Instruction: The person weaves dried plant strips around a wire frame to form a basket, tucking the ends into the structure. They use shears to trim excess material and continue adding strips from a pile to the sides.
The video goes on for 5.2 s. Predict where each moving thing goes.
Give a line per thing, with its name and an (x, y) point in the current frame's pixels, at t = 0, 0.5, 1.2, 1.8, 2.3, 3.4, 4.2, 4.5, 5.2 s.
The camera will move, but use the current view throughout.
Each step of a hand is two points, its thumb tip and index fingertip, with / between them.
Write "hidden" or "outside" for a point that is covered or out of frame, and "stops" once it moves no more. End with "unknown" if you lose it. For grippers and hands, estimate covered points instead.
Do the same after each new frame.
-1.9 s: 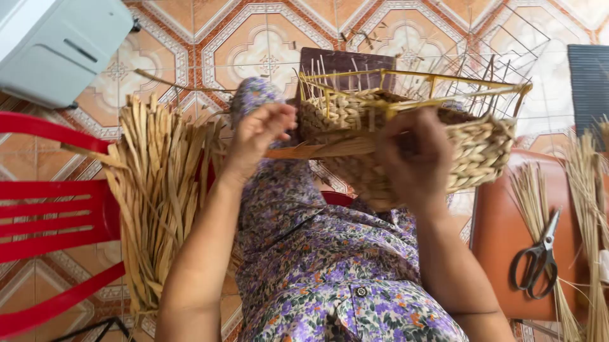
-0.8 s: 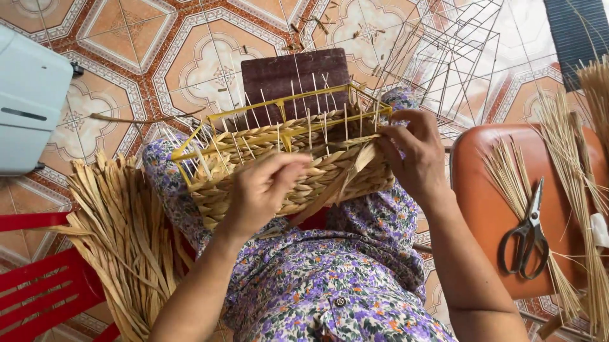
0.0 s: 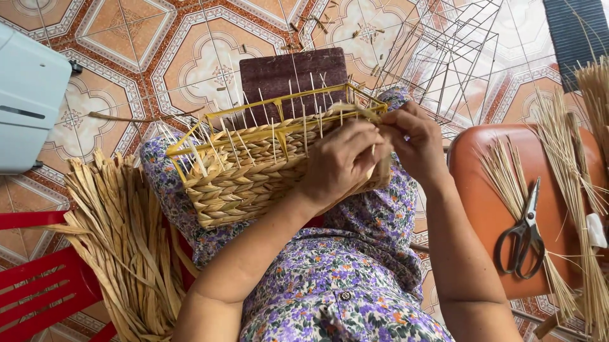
woven basket with yellow wire frame: (281, 157) (278, 156) (314, 147) (320, 142) (306, 140) (272, 163) (269, 156) stops
dried plant strip: (379, 161) (365, 167) (372, 178) (378, 173) (358, 171) (362, 172) (344, 149) (307, 136) (241, 152)
long dried plant strip: hidden hidden hidden (111, 196) hidden (260, 207) (207, 214) hidden hidden
left hand: (386, 146)/(372, 142) (343, 142)/(349, 125) (87, 198)/(83, 191) (111, 181)/(106, 180) unknown
right hand: (382, 127)/(383, 122) (376, 133)/(362, 126) (416, 122)/(417, 114) (421, 117)/(422, 115) (405, 115)/(403, 107) (378, 155)/(384, 149) (384, 125)/(375, 116) (348, 142)/(351, 130) (347, 137)/(341, 128)

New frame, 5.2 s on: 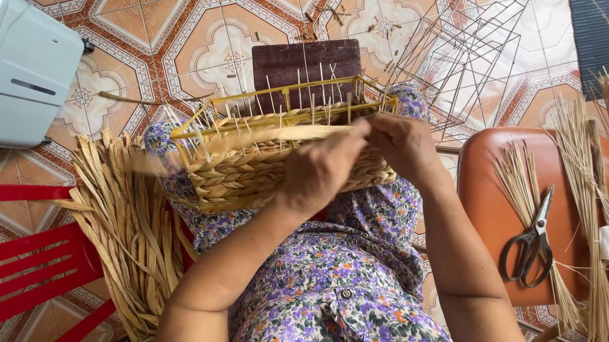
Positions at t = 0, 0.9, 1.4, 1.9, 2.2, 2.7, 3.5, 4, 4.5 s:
dried plant strip: (262, 137) (233, 173) (188, 167) (194, 174) (193, 176) (189, 175) (278, 82) (253, 130) (213, 129)
long dried plant strip: hidden (238, 165) (236, 146) (271, 135) (242, 157) (239, 160) (232, 167) (233, 161) (228, 163)
left hand: (365, 145)/(360, 140) (341, 135)/(343, 129) (347, 164)/(339, 133) (358, 138)/(356, 137) (329, 145)/(333, 137) (317, 154)/(317, 150) (324, 144)/(333, 145) (336, 156)/(334, 146) (332, 174)/(314, 146)
right hand: (368, 130)/(363, 121) (391, 118)/(385, 107) (357, 133)/(362, 126) (366, 127)/(365, 122) (354, 134)/(346, 123) (371, 119)/(371, 114) (348, 136)/(350, 128) (339, 138)/(335, 129) (341, 131)/(342, 124)

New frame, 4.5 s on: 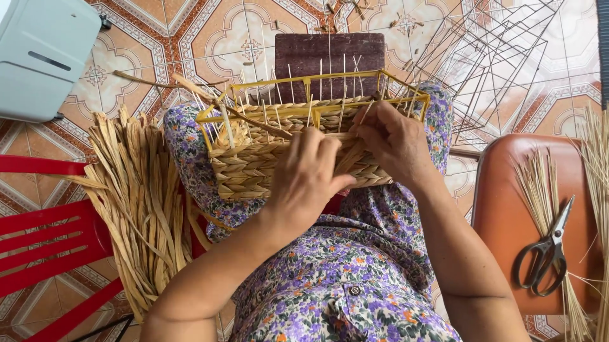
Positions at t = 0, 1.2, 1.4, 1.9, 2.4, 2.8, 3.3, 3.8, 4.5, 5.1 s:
woven basket with yellow wire frame: (314, 135) (317, 134) (319, 135) (318, 132) (321, 132) (319, 133) (325, 132) stops
dried plant strip: (238, 114) (239, 132) (250, 137) (275, 153) (318, 165) (329, 158) (313, 155) (309, 62) (367, 86) (291, 141)
long dried plant strip: (247, 150) (259, 129) (260, 117) (262, 147) (291, 166) (266, 159) (292, 147) (228, 177) (220, 185) (298, 170)
left hand: (349, 169)/(334, 140) (335, 138)/(332, 129) (348, 129)/(343, 136) (341, 159)/(344, 142) (275, 182)/(270, 179) (322, 205)/(301, 175) (297, 174)/(303, 167) (332, 141)/(333, 130) (327, 113)/(325, 116) (255, 157)/(253, 140)
right hand: (361, 127)/(363, 119) (353, 131)/(356, 119) (360, 131)/(359, 120) (346, 129)/(345, 122) (349, 123)/(355, 118) (374, 110)/(374, 110) (344, 149)/(336, 131) (348, 123)/(354, 111) (347, 138)/(339, 130) (367, 134)/(360, 115)

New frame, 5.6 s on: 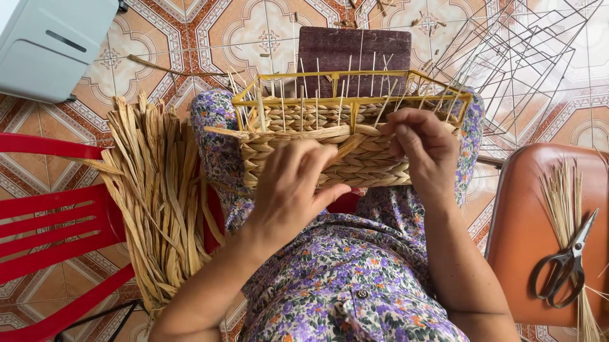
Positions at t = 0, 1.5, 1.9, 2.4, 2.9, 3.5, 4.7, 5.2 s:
woven basket with yellow wire frame: (348, 131) (364, 131) (365, 131) (366, 130) stops
dried plant strip: (276, 135) (258, 145) (320, 137) (331, 75) (248, 128) hidden (288, 136) (287, 131)
long dried plant strip: (343, 150) (239, 129) (223, 131) (235, 136) (220, 133) (141, 133) (281, 147) hidden
left hand: (337, 182)/(323, 154) (322, 149)/(328, 129) (308, 140)/(304, 135) (335, 125)/(334, 119) (304, 139)/(311, 122) (283, 133)/(266, 118) (280, 136)/(267, 130) (281, 136)/(276, 137)
right hand: (401, 127)/(395, 118) (367, 128)/(356, 118) (337, 141)/(334, 123) (349, 122)/(349, 114) (345, 123)/(340, 108) (320, 128)/(321, 118) (321, 115)/(325, 110) (302, 138)/(297, 117)

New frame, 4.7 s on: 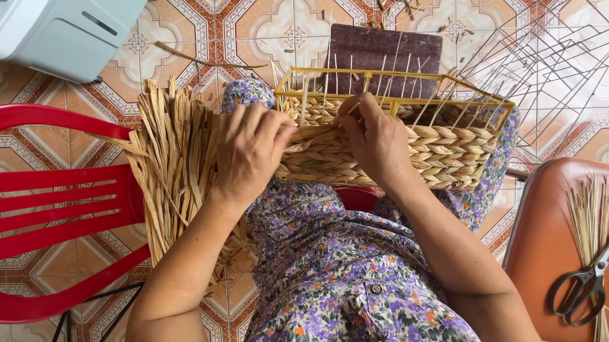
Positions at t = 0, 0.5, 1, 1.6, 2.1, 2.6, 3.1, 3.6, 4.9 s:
dried plant strip: (309, 135) (310, 130) (332, 107) (297, 127) (284, 123) (284, 123) (284, 123) (284, 123) hidden
long dried plant strip: (300, 145) hidden hidden (300, 146) (284, 149) (284, 149) (284, 149) (284, 149) (239, 156)
long dried plant strip: hidden hidden hidden hidden hidden (179, 145) (126, 164) hidden (205, 179)
left hand: (300, 135)/(288, 127) (303, 134)/(298, 135) (322, 122)/(322, 114) (293, 133)/(284, 126) (170, 115)/(168, 113) (193, 147)/(191, 147) (79, 110)/(78, 110) (13, 149)/outside (322, 132)/(312, 129)
right hand: (343, 117)/(348, 111) (324, 137)/(321, 117) (336, 121)/(337, 116) (322, 125)/(322, 118) (398, 118)/(395, 107) (405, 139)/(400, 133) (400, 141)/(393, 136) (376, 137)/(369, 125) (332, 142)/(333, 139)

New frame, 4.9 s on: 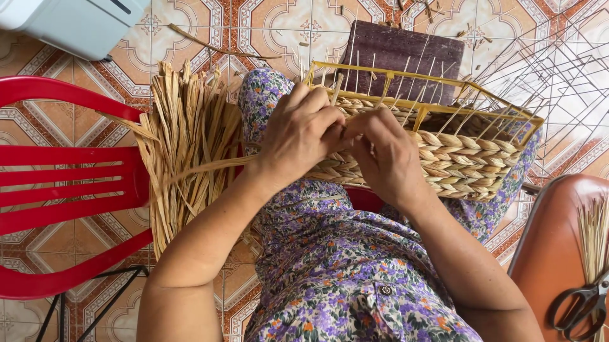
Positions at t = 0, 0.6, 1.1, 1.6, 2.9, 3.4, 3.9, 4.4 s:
long dried plant strip: (252, 144) (332, 130) (274, 51) (276, 83) (318, 124) (306, 128) (296, 132) (287, 135)
long dried plant strip: (219, 165) (198, 171) (191, 181) (214, 179) (197, 199) (214, 172) (213, 95) (248, 57)
left hand: (341, 126)/(331, 122) (312, 133)/(321, 116) (316, 126)/(312, 123) (323, 98)/(320, 97) (338, 155)/(313, 120) (298, 140)/(300, 120) (315, 130)/(292, 128) (298, 105)/(308, 97)
right hand: (352, 137)/(354, 134) (364, 111)/(360, 108) (332, 118)/(336, 105) (337, 109)/(338, 101) (331, 106)/(341, 98) (337, 102)/(339, 86) (312, 112)/(316, 101) (328, 125)/(320, 91)

